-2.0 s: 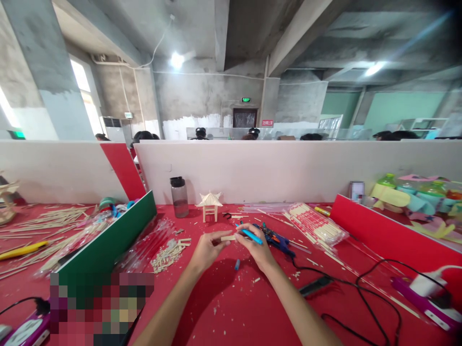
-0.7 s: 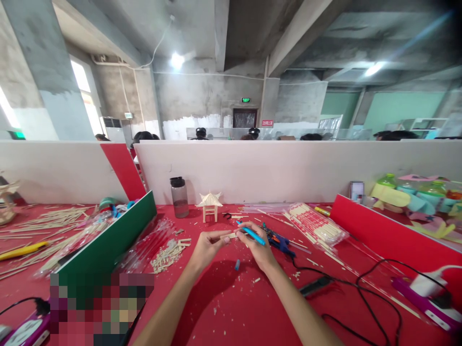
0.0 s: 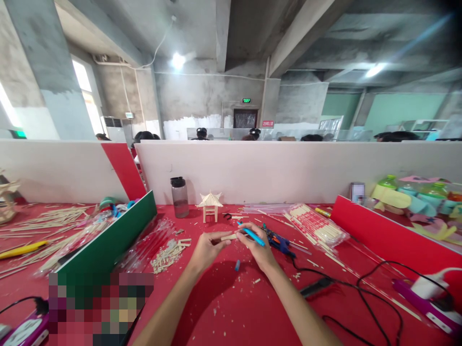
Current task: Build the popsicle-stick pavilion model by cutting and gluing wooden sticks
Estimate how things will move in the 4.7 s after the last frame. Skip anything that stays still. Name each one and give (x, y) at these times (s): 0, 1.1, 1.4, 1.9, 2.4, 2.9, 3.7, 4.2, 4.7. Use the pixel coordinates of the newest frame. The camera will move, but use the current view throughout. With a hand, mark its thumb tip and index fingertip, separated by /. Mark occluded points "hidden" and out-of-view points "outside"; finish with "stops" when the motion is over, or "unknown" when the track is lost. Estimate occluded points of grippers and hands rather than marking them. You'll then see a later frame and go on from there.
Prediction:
blue pen: (254, 236) (257, 236) (255, 237) (254, 235) (244, 253) (238, 259) stops
dark blue cutting pliers: (276, 241) (276, 241) (276, 241) (276, 241) (276, 241) (259, 247) (259, 245) stops
blue hot glue gun: (283, 242) (283, 242) (283, 242) (283, 242) (283, 242) (278, 240) (270, 237) (285, 237) (284, 233)
left hand: (232, 242)/(234, 234) (231, 241)/(233, 234) (230, 241)/(232, 235) (226, 237)/(227, 232) (218, 234)/(218, 229) stops
right hand: (239, 234)/(240, 230) (238, 234)/(239, 230) (237, 234)/(238, 231) (242, 231)/(240, 227) (252, 256)/(234, 247) (261, 241)/(257, 241) (267, 240)/(270, 237) (289, 242)/(288, 237) (258, 244)/(271, 231)

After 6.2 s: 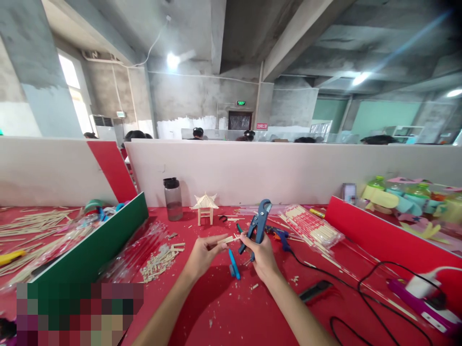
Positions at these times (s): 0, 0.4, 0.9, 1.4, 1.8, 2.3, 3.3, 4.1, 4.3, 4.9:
dark blue cutting pliers: (258, 224) (256, 225) (250, 227) (254, 224) (255, 223) (255, 223) (255, 224) (246, 234) (241, 241) (233, 248)
thin wooden stick: (231, 240) (231, 240) (233, 245) (233, 243) (233, 243) (233, 243) (231, 242) (218, 226) (214, 223) (214, 221)
left hand: (228, 245)/(230, 237) (230, 244)/(233, 236) (234, 249)/(238, 241) (227, 248)/(230, 239) (227, 247)/(229, 240) (224, 246)/(228, 240) (234, 243)/(235, 237) (213, 230)/(212, 225) (209, 228)/(208, 223) (209, 227)/(209, 222)
right hand: (242, 235)/(247, 232) (240, 235)/(245, 234) (238, 239)/(242, 234) (241, 237)/(246, 234) (241, 238)/(246, 237) (241, 237)/(246, 237) (238, 238)/(242, 237) (250, 227)/(244, 242) (242, 235)/(241, 248) (233, 244)/(234, 258)

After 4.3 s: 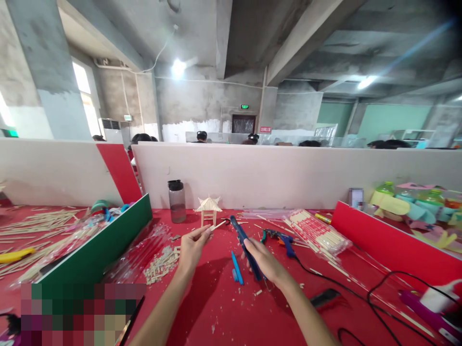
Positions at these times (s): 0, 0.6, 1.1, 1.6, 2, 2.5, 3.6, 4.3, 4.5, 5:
dark blue cutting pliers: (245, 244) (236, 252) (235, 252) (233, 253) (233, 253) (233, 253) (234, 250) (233, 249) (230, 256) (227, 256)
thin wooden stick: (218, 226) (218, 224) (219, 225) (222, 226) (222, 227) (222, 227) (221, 226) (220, 236) (214, 245) (212, 246)
left hand: (213, 230)/(212, 225) (213, 229)/(212, 224) (214, 230)/(213, 226) (216, 231)/(216, 227) (216, 231)/(216, 227) (217, 232)/(216, 227) (213, 229)/(214, 227) (208, 240)/(213, 228) (215, 253)/(220, 240) (215, 255)/(219, 245)
right hand: (246, 239)/(245, 252) (237, 248)/(237, 262) (235, 250)/(235, 262) (233, 252)/(233, 263) (233, 251)/(232, 262) (233, 252)/(232, 263) (233, 248)/(234, 260) (237, 255)/(236, 256) (235, 264)/(238, 271) (234, 263)/(234, 269)

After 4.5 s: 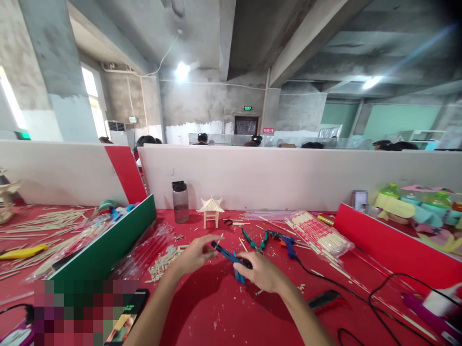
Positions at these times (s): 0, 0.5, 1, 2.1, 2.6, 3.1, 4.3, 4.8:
dark blue cutting pliers: (231, 256) (229, 255) (227, 254) (249, 255) (250, 251) (252, 251) (269, 252) (269, 252)
short flat wooden piece: hidden hidden hidden hidden (204, 256) (214, 256) (234, 255) (237, 253)
right hand: (236, 263)/(239, 270) (235, 263)/(235, 268) (231, 256)/(238, 265) (247, 262)/(257, 250) (248, 258)/(257, 247) (242, 250)/(243, 242) (234, 248)/(235, 245) (237, 247)/(237, 245)

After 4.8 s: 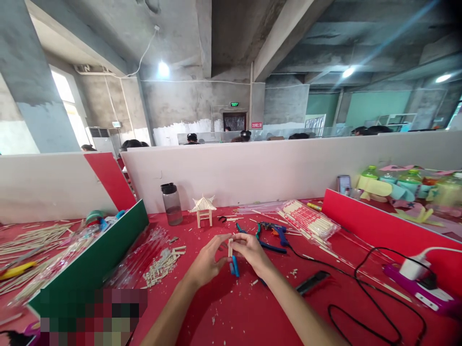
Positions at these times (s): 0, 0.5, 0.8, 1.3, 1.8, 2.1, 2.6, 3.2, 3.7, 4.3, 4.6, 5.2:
short flat wooden piece: (230, 249) (230, 248) (230, 249) (230, 250) (231, 250) (230, 249) (231, 247) (231, 244) (222, 268) (222, 273) stops
short wooden stick piece: hidden hidden hidden hidden hidden hidden hidden (213, 235) (203, 254) (214, 250) (220, 247) (226, 252)
short thin wooden stick: hidden hidden hidden hidden hidden hidden hidden hidden (207, 249) (207, 249) (225, 244) (229, 247)
left hand: (230, 259)/(232, 237) (230, 258)/(229, 237) (230, 258)/(229, 237) (230, 258)/(229, 239) (231, 259)/(230, 238) (231, 260)/(230, 239) (230, 254)/(228, 238) (215, 243)/(214, 245) (200, 259)/(202, 259) (203, 251)/(205, 250) (224, 245)/(219, 246) (229, 259)/(231, 244)
right hand: (229, 243)/(230, 241) (229, 244)/(233, 238) (229, 244)/(235, 238) (229, 244)/(234, 238) (229, 244)/(234, 238) (229, 245)/(234, 238) (229, 243)/(234, 237) (229, 240)/(232, 237) (222, 258)/(222, 260) (227, 251)/(225, 255) (225, 244)/(225, 240) (226, 245)/(230, 237)

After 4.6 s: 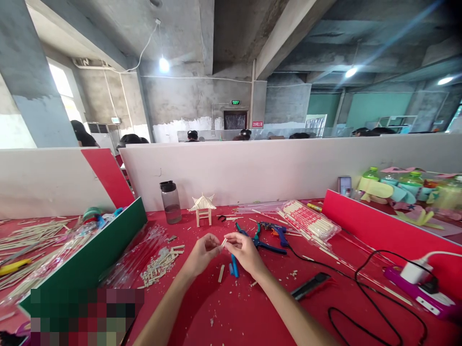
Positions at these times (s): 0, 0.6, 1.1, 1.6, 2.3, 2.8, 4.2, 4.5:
short wooden stick piece: (219, 247) (225, 252) (227, 248) (183, 249) hidden hidden hidden hidden
short thin wooden stick: (224, 243) (228, 246) (230, 244) (232, 244) (222, 245) (212, 255) stops
wooden stick offcut: hidden hidden hidden hidden hidden hidden (257, 211) (258, 193)
left hand: (223, 245)/(218, 246) (228, 259)/(231, 244) (230, 253)/(231, 241) (178, 251)/(181, 251) (218, 250)/(219, 253) (206, 256)/(208, 257) stops
right hand: (225, 244)/(224, 240) (226, 245)/(230, 237) (228, 243)/(229, 237) (232, 238)/(232, 236) (230, 244)/(230, 245) (264, 220)/(263, 223) (263, 214)/(264, 210) (265, 202)/(265, 203)

